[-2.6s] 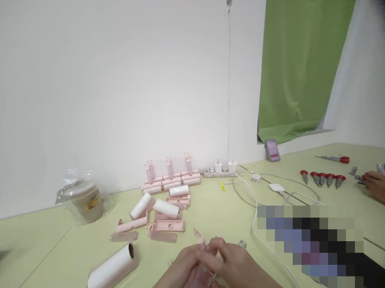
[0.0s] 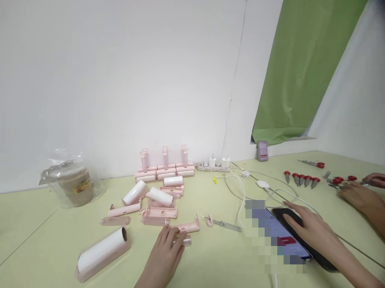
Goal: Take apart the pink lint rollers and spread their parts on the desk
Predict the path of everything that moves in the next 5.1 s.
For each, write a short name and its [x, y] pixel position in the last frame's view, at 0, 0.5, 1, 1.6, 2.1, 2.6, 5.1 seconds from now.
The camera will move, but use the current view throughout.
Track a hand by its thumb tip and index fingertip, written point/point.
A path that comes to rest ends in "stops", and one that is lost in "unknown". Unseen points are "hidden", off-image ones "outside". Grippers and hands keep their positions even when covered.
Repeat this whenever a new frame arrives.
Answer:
clear roller handle: [186, 242] [183, 243] [183, 242] [183, 243] [197, 247] [162, 249] hidden
small metal screwdriver: [227, 226] [227, 226] [227, 226] [227, 226] [227, 226] [217, 223] [193, 158]
black smartphone: [302, 236] [302, 230] [301, 225] [303, 228] [315, 238] stops
pink lint roller frame: [185, 169] [185, 169] [185, 169] [185, 169] [185, 169] [185, 169] [188, 160]
clear roller handle: [185, 158] [185, 158] [185, 158] [185, 158] [185, 158] [185, 158] [194, 153]
left hand: [181, 244]/[188, 235] [181, 244]/[188, 235] [180, 245]/[187, 236] [181, 245]/[188, 235] [186, 253]/[196, 240] [156, 257]/[162, 243] unknown

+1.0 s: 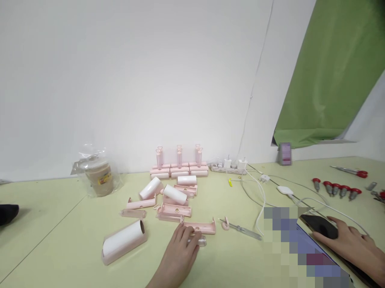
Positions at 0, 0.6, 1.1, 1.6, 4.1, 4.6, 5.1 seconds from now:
clear roller handle: [200, 242] [200, 242] [216, 249] [179, 245] hidden [236, 199] [236, 199]
small metal screwdriver: [243, 230] [243, 230] [243, 230] [234, 227] [208, 158] [220, 224] [286, 231]
black smartphone: [336, 242] [337, 244] [358, 260] stops
pink lint roller frame: [199, 169] [199, 169] [199, 169] [199, 169] [203, 159] [211, 228] [226, 216]
white lint roll: hidden hidden hidden hidden hidden [212, 239] [222, 209]
translucent roller cover: hidden hidden hidden hidden [202, 163] [221, 242] [200, 227]
clear roller handle: [199, 158] [199, 158] [199, 158] [199, 158] [209, 152] [215, 212] [280, 209]
pink hanging loop cap: hidden hidden hidden hidden [214, 144] [215, 197] [326, 209]
left hand: [196, 244]/[203, 236] [196, 244]/[203, 235] [203, 253]/[213, 242] [172, 252]/[178, 239] unknown
right hand: [311, 226]/[325, 219] [312, 227]/[335, 218] [268, 225]/[260, 214] [238, 229]/[233, 222] [205, 156]/[206, 156] [209, 221]/[218, 224] [259, 213]/[252, 211]

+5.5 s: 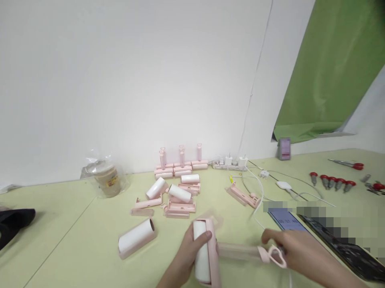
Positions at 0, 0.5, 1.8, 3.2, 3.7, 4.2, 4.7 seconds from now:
small metal screwdriver: [258, 232] [231, 238] [266, 225] [234, 239] [237, 244] [234, 238] [244, 205]
pink lint roller frame: [212, 250] [211, 256] [254, 215] stops
white lint roll: [202, 252] [207, 250] [227, 218] [205, 230] [191, 227] [185, 231] [204, 212]
clear roller handle: [238, 253] [233, 257] hidden [271, 236] [271, 236] [271, 236] hidden
pink hanging loop cap: [273, 256] hidden hidden [296, 255] stops
round pink end cap: hidden hidden [235, 256] [235, 256] [235, 255] [226, 233] [221, 225]
left hand: [213, 233]/[209, 226] [216, 241]/[210, 230] [237, 218]/[225, 205] [210, 231]/[207, 220] [197, 227]/[190, 212] [191, 227]/[190, 226] [208, 216]/[204, 199]
right hand: [271, 253]/[265, 249] [242, 249]/[226, 235] [266, 231]/[254, 215] [245, 250]/[229, 233] [242, 259]/[237, 247] [231, 247]/[221, 229] [239, 205]/[239, 216]

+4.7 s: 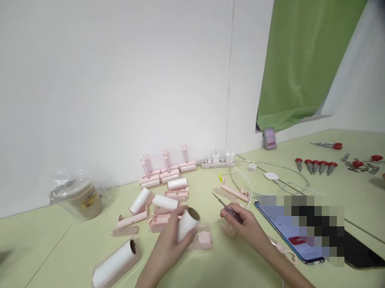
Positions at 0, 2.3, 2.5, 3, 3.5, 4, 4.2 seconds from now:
small metal screwdriver: [229, 209] hidden hidden hidden [258, 275] [213, 231] [207, 246]
pink lint roller frame: [229, 230] hidden hidden hidden [216, 222] [209, 224] [209, 224]
white lint roll: [187, 224] [202, 207] stops
clear roller handle: hidden hidden hidden hidden [238, 258] [176, 255] [182, 273]
pink hanging loop cap: [288, 254] hidden hidden hidden hidden [171, 233] [181, 244]

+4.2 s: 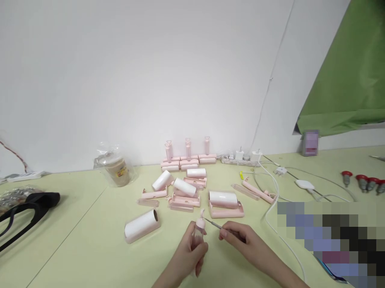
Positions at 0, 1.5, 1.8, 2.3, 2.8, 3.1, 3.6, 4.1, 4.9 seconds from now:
small metal screwdriver: [224, 230] [260, 200] [263, 205] [219, 153] [209, 143] [219, 153] [256, 188] [242, 212] [219, 254]
clear roller handle: [198, 244] [234, 245] [235, 227] [244, 203] hidden hidden hidden hidden hidden
pink hanging loop cap: [201, 220] hidden [253, 201] stops
pink lint roller frame with clear handle: [208, 156] [208, 156] [208, 156] [208, 156] [209, 148] [219, 179] [225, 200] [209, 243] [212, 276]
white lint roll: hidden hidden hidden hidden hidden [215, 189] [214, 199] [197, 243] [200, 268]
translucent roller cover: hidden hidden hidden hidden [207, 155] [215, 192] [210, 224] [213, 225] [213, 225]
left hand: [211, 243]/[204, 236] [225, 252]/[228, 242] [234, 234]/[232, 222] [242, 206]/[240, 196] [238, 205]/[231, 187] [212, 211]/[205, 197] [204, 238]/[192, 208] [200, 235]/[206, 231] [209, 258]/[209, 242]
right hand: [219, 230]/[222, 243] [252, 196]/[248, 192] [263, 211]/[262, 199] [216, 159]/[218, 157] [206, 144]/[207, 142] [218, 165]/[221, 164] [241, 193]/[239, 190] unknown

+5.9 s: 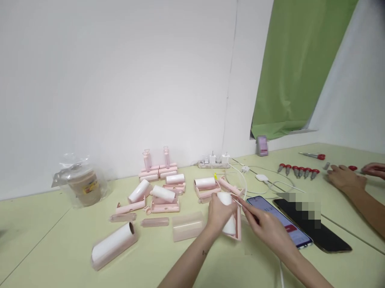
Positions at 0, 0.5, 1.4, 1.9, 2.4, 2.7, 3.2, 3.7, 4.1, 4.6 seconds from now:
small metal screwdriver: [244, 204] [218, 218] [204, 229] [206, 230] [206, 233] [211, 229] [214, 168] [197, 203] [185, 226] [232, 171]
pink lint roller frame with clear handle: [238, 218] [223, 212] stops
white lint roll: [227, 212] [188, 211] [177, 224] [181, 227] [181, 228] [184, 232] [188, 197] [184, 194] [174, 185] [192, 220]
translucent roller cover: [189, 226] [189, 226] [189, 226] [189, 226] [189, 226] [189, 226] [189, 226] [189, 226] [184, 232] hidden
left hand: [236, 204]/[225, 197] [198, 207]/[190, 201] [184, 223]/[182, 220] [187, 226]/[183, 220] [187, 228]/[184, 220] [188, 231]/[186, 224] [195, 201]/[190, 189] [191, 193]/[183, 181] [182, 187]/[168, 171] [195, 230]/[191, 218]
right hand: [245, 209]/[236, 200] [217, 216]/[207, 211] [204, 230]/[193, 224] [206, 230]/[195, 224] [207, 235]/[195, 228] [210, 228]/[200, 224] [212, 174]/[211, 172] [185, 215]/[183, 196] [188, 210]/[186, 201] [229, 170]/[227, 174]

